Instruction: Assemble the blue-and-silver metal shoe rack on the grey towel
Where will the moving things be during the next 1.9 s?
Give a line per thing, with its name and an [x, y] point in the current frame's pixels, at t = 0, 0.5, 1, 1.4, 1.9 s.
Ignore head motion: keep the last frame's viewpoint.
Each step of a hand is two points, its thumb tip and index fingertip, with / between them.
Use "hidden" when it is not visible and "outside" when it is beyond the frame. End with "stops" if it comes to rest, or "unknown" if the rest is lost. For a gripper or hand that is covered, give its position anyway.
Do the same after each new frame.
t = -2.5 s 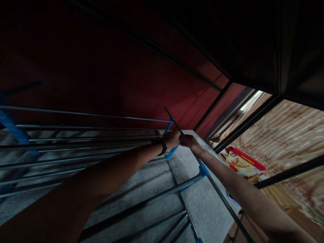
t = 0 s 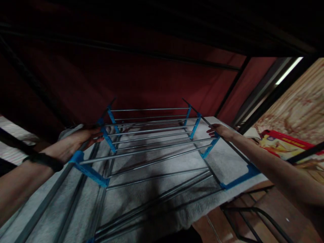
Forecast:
blue-and-silver metal shoe rack: [154, 147] [161, 145] [155, 150] [164, 149] [163, 149]
left hand: [103, 128]/[104, 125] [97, 126]/[101, 128] [103, 183]/[104, 170] [111, 182]/[109, 172] [107, 172]/[106, 167]
right hand: [210, 129]/[209, 128] [215, 122]/[213, 120] [168, 174]/[161, 165] [149, 168]/[143, 167] [147, 165]/[142, 166]

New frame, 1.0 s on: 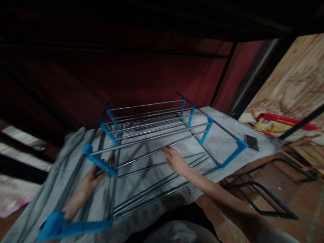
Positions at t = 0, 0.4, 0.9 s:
blue-and-silver metal shoe rack: [154, 140] [163, 139] [162, 139]
left hand: [112, 170]/[110, 162] [118, 170]/[116, 164] [114, 162]/[112, 159]
right hand: [168, 159]/[161, 153] [151, 157]/[146, 157] [148, 154]/[144, 155]

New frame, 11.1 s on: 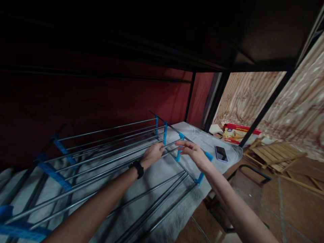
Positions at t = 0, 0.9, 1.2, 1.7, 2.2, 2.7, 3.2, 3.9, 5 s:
blue-and-silver metal shoe rack: [124, 162] [127, 162] [127, 163] [127, 162] [127, 168] [127, 168] [129, 161] [129, 160] [123, 169]
silver metal rod: hidden [131, 175] [131, 175] [129, 176] [127, 179] [130, 178] [128, 179] [127, 177] [131, 176]

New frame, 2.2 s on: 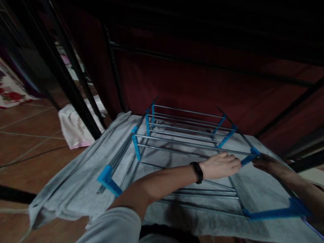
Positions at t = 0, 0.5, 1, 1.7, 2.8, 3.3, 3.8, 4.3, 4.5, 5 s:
silver metal rod: [185, 177] [185, 177] [185, 177] [185, 177] [185, 177] [185, 177] [185, 177] [182, 173] [180, 172] [180, 165]
left hand: [235, 167]/[237, 167] [226, 165]/[231, 164] [233, 163]/[235, 163] [241, 164]/[240, 163] [244, 165]/[245, 164] [220, 162]/[221, 162] [208, 178]/[211, 178] [157, 172]/[160, 167] [158, 170]/[160, 167] [158, 164]/[159, 163]

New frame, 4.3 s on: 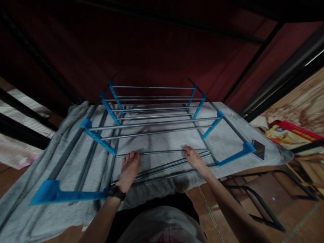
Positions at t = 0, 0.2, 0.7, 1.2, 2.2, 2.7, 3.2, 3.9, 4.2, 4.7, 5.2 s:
silver metal rod: [163, 152] [162, 151] [160, 145] [161, 145] [162, 144] [163, 144] [161, 144] stops
left hand: [137, 160]/[139, 154] [137, 157]/[140, 154] [136, 152]/[138, 150] [138, 153]/[142, 149] [141, 151]/[146, 147] [140, 151]/[145, 149] [140, 151]/[145, 148] [138, 149]/[144, 145] stops
right hand: [185, 153]/[181, 149] [180, 153]/[177, 150] [176, 144]/[174, 142] [178, 143]/[175, 141] [170, 145]/[166, 143] [171, 145]/[167, 144] [171, 145]/[167, 144] [176, 144]/[172, 141] [201, 145]/[198, 141] [204, 144]/[203, 140] [204, 144]/[202, 141]

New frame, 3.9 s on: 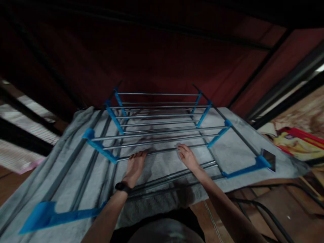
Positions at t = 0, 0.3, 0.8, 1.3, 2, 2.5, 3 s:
right hand: [182, 153]/[177, 149] [208, 154]/[205, 150] [211, 153]/[210, 148] [211, 153]/[209, 149] unknown

